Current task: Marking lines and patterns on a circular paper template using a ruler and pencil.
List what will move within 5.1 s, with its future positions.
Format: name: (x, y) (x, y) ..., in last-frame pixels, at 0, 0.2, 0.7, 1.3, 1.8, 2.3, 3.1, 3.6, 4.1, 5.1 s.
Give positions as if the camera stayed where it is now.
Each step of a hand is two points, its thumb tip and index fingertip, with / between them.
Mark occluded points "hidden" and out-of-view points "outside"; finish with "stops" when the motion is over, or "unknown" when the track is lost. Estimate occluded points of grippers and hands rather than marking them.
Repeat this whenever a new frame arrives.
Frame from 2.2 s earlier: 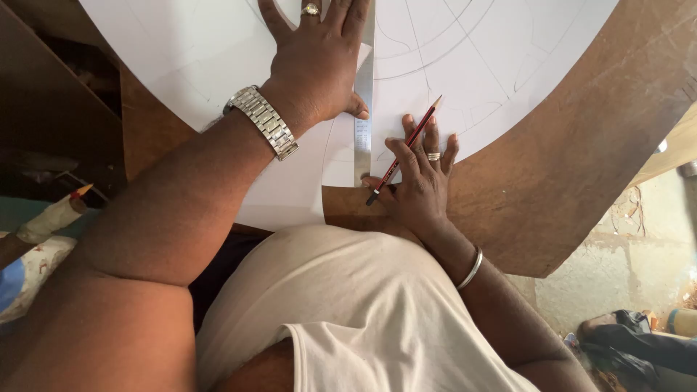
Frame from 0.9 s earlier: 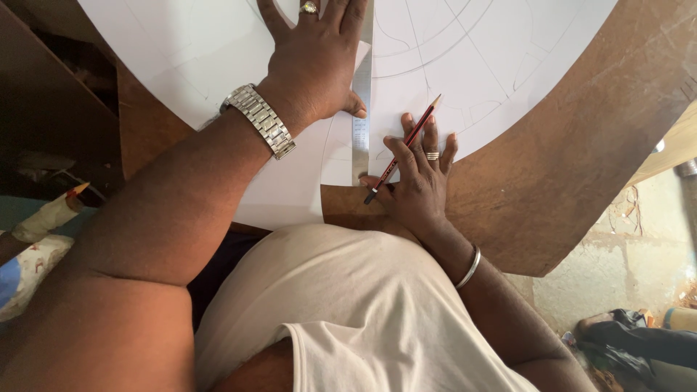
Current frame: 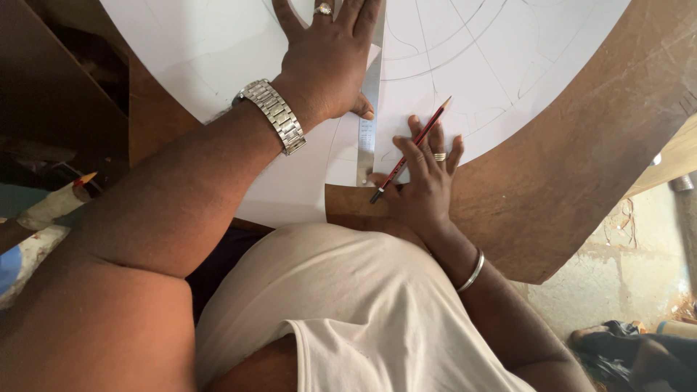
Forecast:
red pencil: (412, 149) (436, 122) (472, 5) (444, 1) (433, 171) (514, 187) (542, 178) (506, 189) (623, 87) (407, 158)
large white paper circle: (401, 57) (401, 57) (401, 57) (401, 57) (401, 57) (401, 57) (401, 57) (415, 43) (409, 57) (409, 57)
right hand: (372, 175)/(399, 141) (410, 127)/(419, 104) outside outside (414, 158)/(404, 148) (490, 175)/(513, 157) (526, 161)/(554, 146) (486, 157)/(494, 151) (602, 76)/(609, 74) (366, 189)/(403, 140)

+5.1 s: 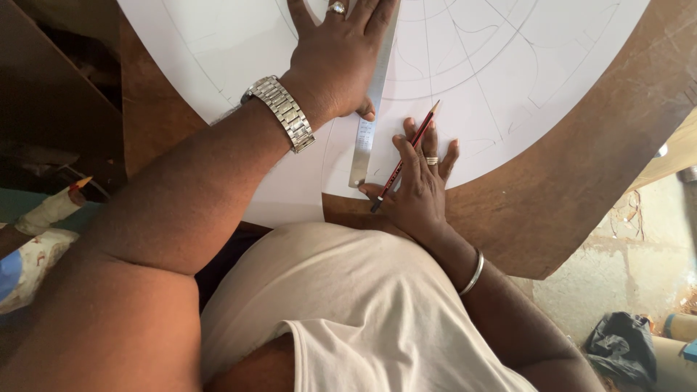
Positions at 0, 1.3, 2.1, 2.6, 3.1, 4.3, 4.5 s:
red pencil: (405, 157) (404, 158) (403, 156) (402, 155) (426, 120) (431, 114) (414, 214)
right hand: (364, 188)/(400, 138) (362, 188)/(395, 141) (363, 186)/(395, 140) (362, 186)/(392, 139) (402, 122)/(409, 91) (413, 105)/(406, 88) (394, 202)/(385, 188)

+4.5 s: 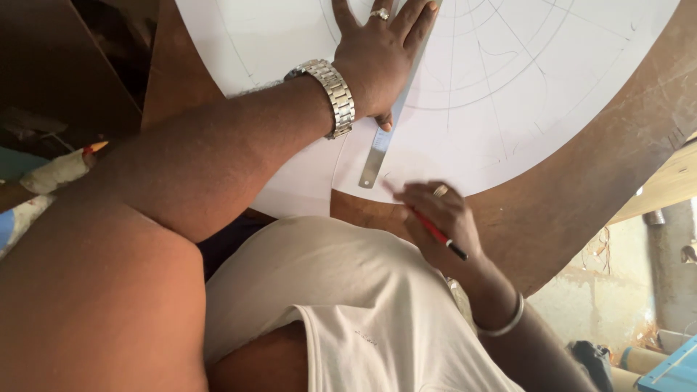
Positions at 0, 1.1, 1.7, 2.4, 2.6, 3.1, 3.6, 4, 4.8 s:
steel ruler: (401, 91) (380, 74) (387, 57) (390, 65) (395, 63) (395, 69) (400, 67) (403, 62) (399, 81)
red pencil: (427, 222) (554, 207) (568, 216) (583, 209) (642, 164) (530, 204) (521, 213) (526, 207) (541, 193)
large white paper circle: (436, 63) (436, 63) (469, 16) outside outside outside outside outside (447, 44)
curved white paper stencil: (308, 179) (306, 177) (307, 173) (297, 177) (291, 179) (293, 175) (301, 174) stops
left hand: (386, 122)/(421, 13) (361, 128)/(396, 1) (362, 128)/outside (369, 128)/(402, 6) (374, 126)/(405, 6) (377, 131)/(409, 8) (382, 133)/(413, 9) stops
right hand: (408, 208)/(402, 193) (534, 193)/(568, 183) (551, 196)/(569, 184) (552, 180)/(564, 173) (606, 135)/(628, 124) (516, 193)/(530, 180) (510, 193)/(523, 186) (517, 188)/(529, 183) (528, 180)/(537, 177)

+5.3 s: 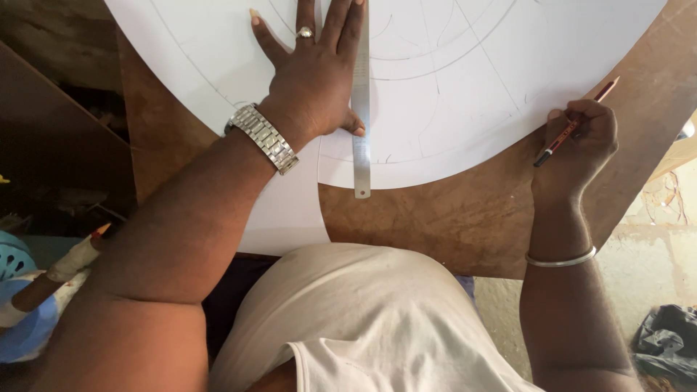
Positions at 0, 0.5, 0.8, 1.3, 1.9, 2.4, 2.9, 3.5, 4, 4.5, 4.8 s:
steel ruler: (360, 89) (363, 79) (368, 76) (371, 75) (371, 82) (373, 85) (373, 82) (372, 73) (372, 65) (370, 64) (371, 71)
red pencil: (575, 122) (498, 165) (419, 172) (416, 153) (414, 156) (413, 154) (413, 154) (414, 156) (466, 5) outside (432, 125)
left hand: (360, 137)/outside (363, 147)/(357, 7) (366, 142)/outside (363, 121)/outside (364, 122)/outside (364, 122)/outside (364, 122)/outside (365, 125)/outside (368, 124)/outside (363, 120)/outside (365, 121)/outside
right hand: (555, 117)/(568, 108) (467, 163)/(489, 144) (386, 193)/(410, 155) (380, 176)/(404, 136) (376, 179)/(405, 139) (373, 182)/(405, 137) (373, 180)/(404, 139) (378, 178)/(405, 138) outside outside (409, 121)/(405, 104)

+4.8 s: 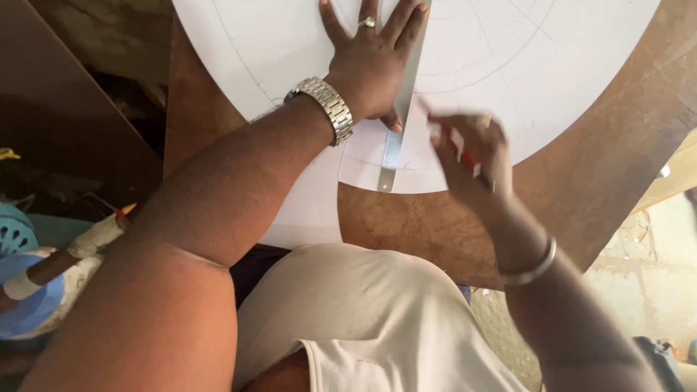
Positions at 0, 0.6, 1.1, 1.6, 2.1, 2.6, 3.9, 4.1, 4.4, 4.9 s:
steel ruler: (405, 91) (382, 94) (384, 94) (388, 93) (389, 93) (393, 101) stops
red pencil: (455, 144) (538, 210) (562, 185) (559, 198) (597, 174) (631, 114) (420, 170) stops
large white paper circle: (429, 57) (429, 57) (429, 57) (458, 73) (452, 48) (422, 75) stops
curved white paper stencil: (314, 198) (314, 194) (316, 197) (318, 198) (305, 201) (297, 204) (286, 205) stops
left hand: (393, 134)/(421, 4) (370, 126)/outside (372, 130)/(397, 1) (379, 134)/(399, 1) (372, 148)/(397, 31) (378, 154)/(408, 39) (378, 133)/(411, 6) (378, 132)/(412, 7) (377, 134)/(412, 7) (376, 134)/(418, 9)
right hand: (435, 138)/(434, 123) (514, 198)/(541, 180) (539, 172)/(579, 163) (541, 169)/(557, 155) (569, 145)/(581, 130) (609, 101)/(638, 90) (374, 191)/(417, 150) stops

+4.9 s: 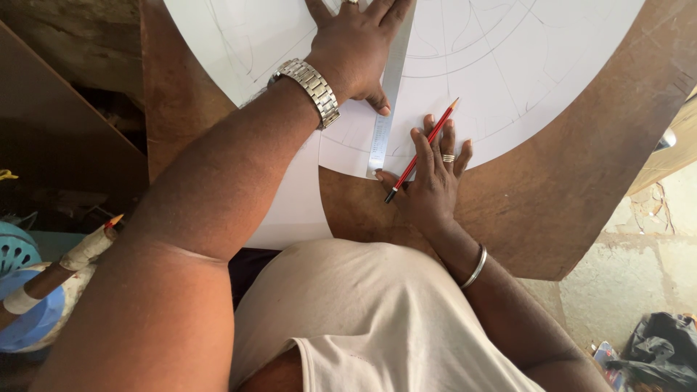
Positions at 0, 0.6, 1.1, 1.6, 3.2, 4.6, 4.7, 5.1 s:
steel ruler: (392, 83) (393, 83) (392, 83) (393, 86) (391, 84) (365, 84) stops
red pencil: (421, 150) (423, 150) (422, 150) (422, 149) (469, 69) (516, 192) (529, 185) (553, 176)
right hand: (380, 175)/(418, 131) (380, 176)/(417, 132) (380, 175)/(417, 130) (380, 174)/(418, 131) (470, 53)/(457, 34) (496, 193)/(506, 169) (504, 181)/(529, 157) (529, 160)/(578, 149)

